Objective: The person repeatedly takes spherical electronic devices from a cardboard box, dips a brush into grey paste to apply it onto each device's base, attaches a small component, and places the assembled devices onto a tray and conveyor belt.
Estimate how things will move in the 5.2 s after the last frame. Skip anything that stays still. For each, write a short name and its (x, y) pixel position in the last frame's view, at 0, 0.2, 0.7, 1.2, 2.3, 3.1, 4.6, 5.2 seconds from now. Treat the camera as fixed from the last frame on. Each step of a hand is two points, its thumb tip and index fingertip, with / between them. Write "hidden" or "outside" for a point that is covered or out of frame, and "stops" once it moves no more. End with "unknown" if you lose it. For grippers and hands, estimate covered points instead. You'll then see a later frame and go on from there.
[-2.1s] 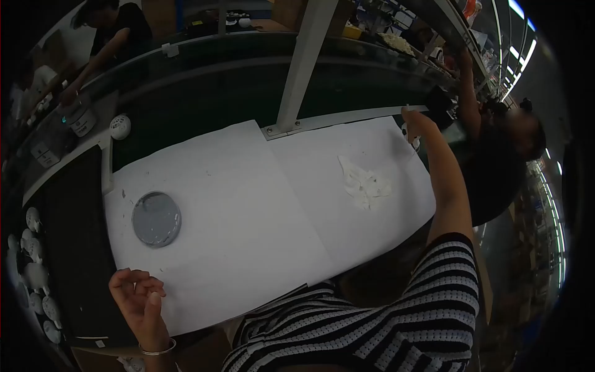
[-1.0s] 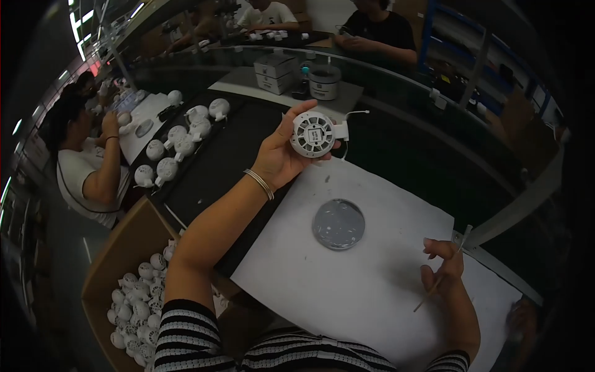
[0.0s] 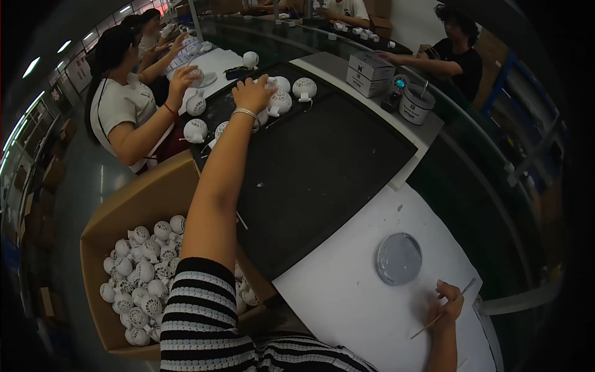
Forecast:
wooden-handled brush: (444, 309) (448, 313) (426, 324) (440, 318) (467, 357) hidden (417, 337) (415, 322)
white spherical device: hidden hidden (154, 290) (158, 284) (445, 341) hidden hidden hidden
white spherical device: hidden hidden hidden hidden hidden (159, 288) (335, 270) (233, 106)
left hand: (274, 93)/(264, 77) (219, 111)/(215, 102) (162, 291)/(155, 281) (167, 293)/(158, 278) (426, 329)/(436, 313) (159, 295)/(164, 281) (306, 258)/(347, 238) (241, 108)/(238, 95)
right hand: (435, 300)/(442, 307) (438, 302)/(444, 306) (423, 302)/(424, 301) (438, 303)/(440, 301) (427, 364)/(467, 356) (510, 315)/(522, 301) (394, 326)/(411, 338) (397, 314)/(409, 321)

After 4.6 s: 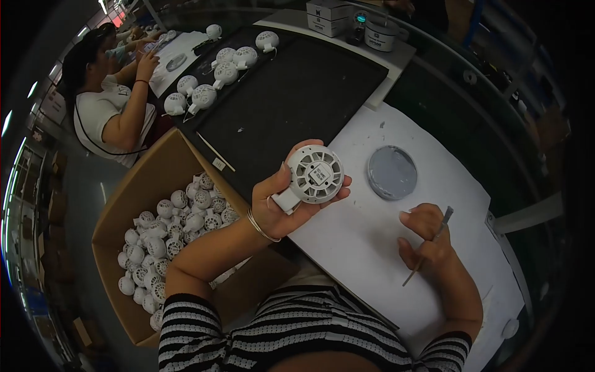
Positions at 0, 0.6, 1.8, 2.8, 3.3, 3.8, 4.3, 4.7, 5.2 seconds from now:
wooden-handled brush: (429, 246) (424, 234) (428, 247) (430, 240) (427, 242) (428, 246) (431, 246) (441, 242) (448, 159)
white spherical device: (314, 174) (203, 72) hidden hidden hidden hidden hidden hidden hidden
white spherical device: hidden hidden (186, 224) (220, 48) hidden hidden hidden hidden hidden
white spherical device: hidden hidden hidden hidden hidden (187, 245) (172, 245) (234, 195) (322, 181)
left hand: (278, 161)/(320, 143) (211, 71)/(206, 62) (196, 235)/(176, 211) (236, 45)/(222, 40) (173, 269)/(172, 256) (194, 268)/(194, 246) (185, 263)/(157, 224) (219, 214)/(225, 169) (307, 167)/(325, 155)
right hand: (400, 238)/(421, 247) (403, 229)/(416, 233) (415, 231)/(418, 236) (410, 234)/(422, 239) (419, 227)/(421, 225) (414, 231)/(420, 240) (418, 230)/(423, 239) (424, 231)/(433, 232) (429, 151)/(419, 162)

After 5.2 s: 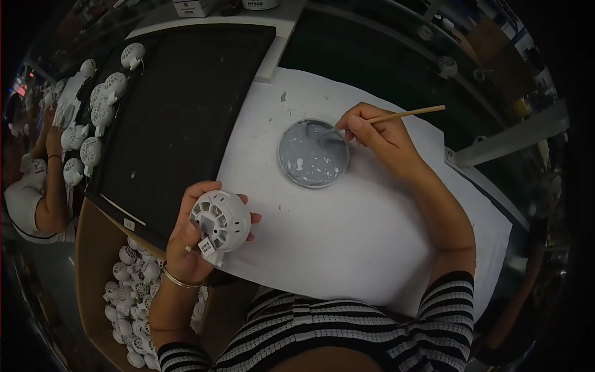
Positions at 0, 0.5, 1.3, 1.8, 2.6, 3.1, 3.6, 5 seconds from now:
wooden-handled brush: (383, 118) (361, 95) (363, 73) (315, 155) (338, 212) (333, 203) (355, 190) (372, 25)
white spherical device: (220, 220) (239, 234) (268, 221) (269, 220) (239, 200) (275, 216) (274, 214) hidden
soccer-patterned spherical device: (498, 188) (498, 188) (498, 188) (498, 188) (498, 188) (498, 188) (498, 188) (336, 28)
left hand: (188, 223)/(216, 178) (230, 263)/(240, 196) (284, 256)/(268, 188) (288, 255)/(271, 185) (278, 240)/(215, 166) (303, 258)/(273, 178) (283, 231)/(267, 179) (197, 147)/(183, 98)
right hand: (353, 116)/(344, 134) (326, 118)/(333, 130) (358, 56)/(343, 82) (288, 165)/(291, 188) (306, 220)/(303, 202) (302, 227)/(323, 219) (296, 229)/(331, 184) (339, 49)/(351, 20)

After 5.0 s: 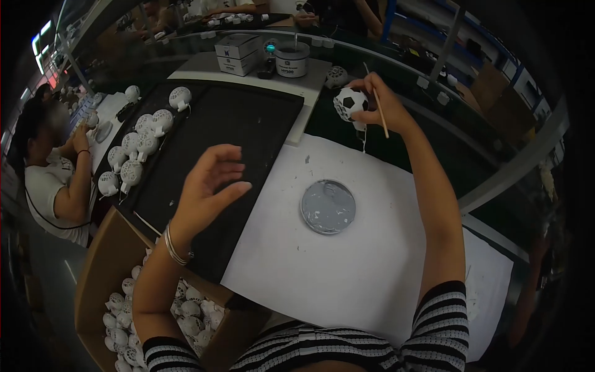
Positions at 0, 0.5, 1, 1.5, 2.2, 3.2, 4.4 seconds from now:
wooden-handled brush: (377, 100) (300, 139) (375, 113) (382, 127) (396, 162) (355, 152) (344, 215)
soccer-patterned spherical device: (351, 104) (239, 143) (149, 99) (160, 104) stops
white spherical device: (337, 77) (337, 77) (337, 77) (337, 76) (251, 213) (269, 257) (291, 247)
left hand: (245, 188)/(238, 149) (257, 173)/(222, 120) (155, 107)/(144, 92) (203, 149)/(200, 120) (241, 221)/(254, 176) (249, 249)/(264, 232) (296, 266)/(291, 222)
right hand: (352, 122)/(362, 97) (267, 160)/(292, 119) (353, 112)/(369, 102) (333, 83)/(338, 66) (374, 161)/(362, 150) (342, 152)/(346, 171) (323, 236)/(316, 230)

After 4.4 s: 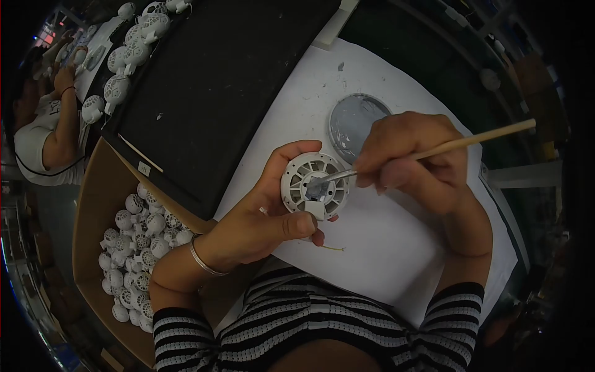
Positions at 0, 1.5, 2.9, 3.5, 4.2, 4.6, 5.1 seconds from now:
wooden-handled brush: (423, 154) (488, 67) (488, 56) hidden (487, 274) (408, 303) (470, 199)
white spherical device: (315, 185) (92, 61) hidden hidden hidden hidden hidden
white spherical device: hidden (464, 25) (272, 18) (101, 43) hidden hidden hidden
white spherical device: hidden hidden hidden hidden hidden (142, 266) (105, 266)
left hand: (323, 220)/(318, 146) (99, 63)/(88, 53) (246, 35)/outside (116, 33)/(97, 34) (181, 297)/(174, 281) (152, 278)/(143, 266) (94, 278)/(95, 248)
right hand: (389, 185)/(365, 167) (455, 41)/(478, 46) (457, 24)/(454, 18) unknown

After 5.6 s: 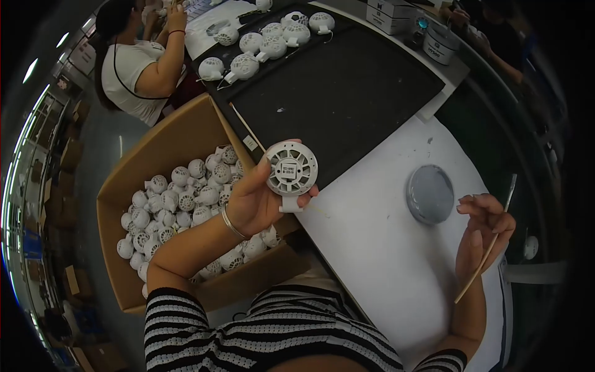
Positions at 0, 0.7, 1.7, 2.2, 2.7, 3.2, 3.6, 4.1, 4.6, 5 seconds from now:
wooden-handled brush: (492, 242) (492, 227) (460, 246) (460, 244) (460, 244) (460, 244) (459, 243) (459, 244) (458, 246) (463, 239)
white spherical device: (290, 168) (305, 71) (321, 96) (321, 94) (320, 94) (318, 94) (317, 93) (320, 94) (326, 95) (373, 82)
left hand: (260, 156)/(299, 142) (277, 61)/(311, 49) (286, 87)/(318, 68) (285, 84)/(317, 69) (280, 84)/(317, 69) (278, 85)/(314, 69) (281, 87)/(315, 70) (284, 89)/(318, 67) (306, 103)/(318, 68) (375, 80)/(374, 60)
right hand: (476, 234)/(492, 224) (472, 218)/(491, 217) (439, 235)/(452, 243) (440, 233)/(451, 242) (439, 234)/(451, 242) (438, 232)/(451, 240) (439, 232)/(452, 240) (439, 232)/(452, 240) (438, 234)/(452, 240) (444, 229)/(459, 240)

